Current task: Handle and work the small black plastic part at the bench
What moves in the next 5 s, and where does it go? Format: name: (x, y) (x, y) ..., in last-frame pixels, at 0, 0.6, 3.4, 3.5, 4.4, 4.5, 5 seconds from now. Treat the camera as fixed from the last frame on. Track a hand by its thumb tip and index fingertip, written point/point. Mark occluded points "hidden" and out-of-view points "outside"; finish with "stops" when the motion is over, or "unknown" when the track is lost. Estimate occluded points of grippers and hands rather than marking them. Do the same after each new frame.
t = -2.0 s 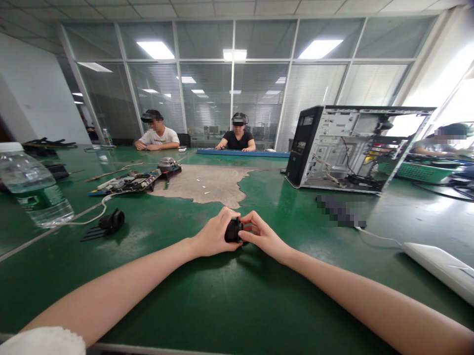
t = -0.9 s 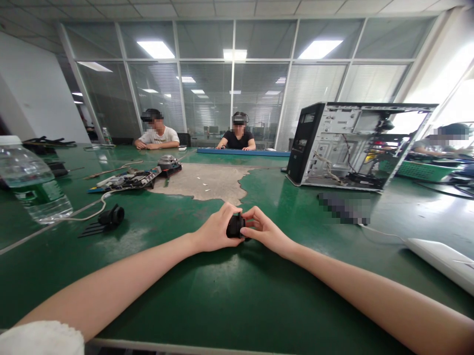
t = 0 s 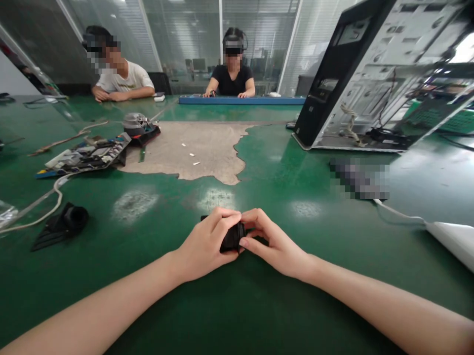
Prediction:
black plastic part with prongs: (231, 238) (236, 235) (237, 239) (237, 239) (239, 232) stops
right hand: (242, 240)/(239, 226) (247, 243)/(243, 227) (279, 233)/(274, 225) (273, 226)/(270, 220) (250, 227)/(247, 217) (250, 228)/(247, 216) (252, 232)/(253, 223)

